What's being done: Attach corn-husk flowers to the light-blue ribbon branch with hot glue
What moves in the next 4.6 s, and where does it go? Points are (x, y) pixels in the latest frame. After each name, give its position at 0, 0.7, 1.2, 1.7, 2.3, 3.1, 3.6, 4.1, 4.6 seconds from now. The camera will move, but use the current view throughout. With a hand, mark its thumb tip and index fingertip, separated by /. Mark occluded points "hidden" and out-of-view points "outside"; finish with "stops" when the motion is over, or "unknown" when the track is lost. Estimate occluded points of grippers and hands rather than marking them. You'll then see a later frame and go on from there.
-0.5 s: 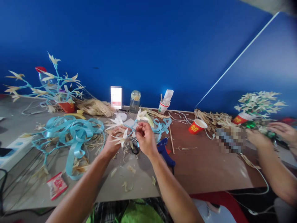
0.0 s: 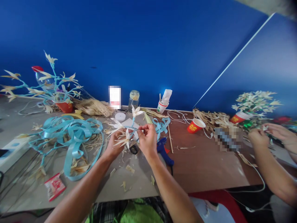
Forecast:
light-blue ribbon branch with corn-husk flowers: (129, 128) (145, 117) (141, 119) (134, 122) (132, 124) (134, 123) (136, 122) (138, 122) (139, 122)
left hand: (134, 139)/(132, 133) (125, 129)/(124, 127) (129, 132)/(131, 128) (135, 136)/(137, 136) unknown
right hand: (139, 130)/(143, 128) (148, 125)/(154, 125) (144, 127)/(150, 127) (138, 130)/(144, 129) (137, 131)/(143, 129) (139, 129)/(144, 128) stops

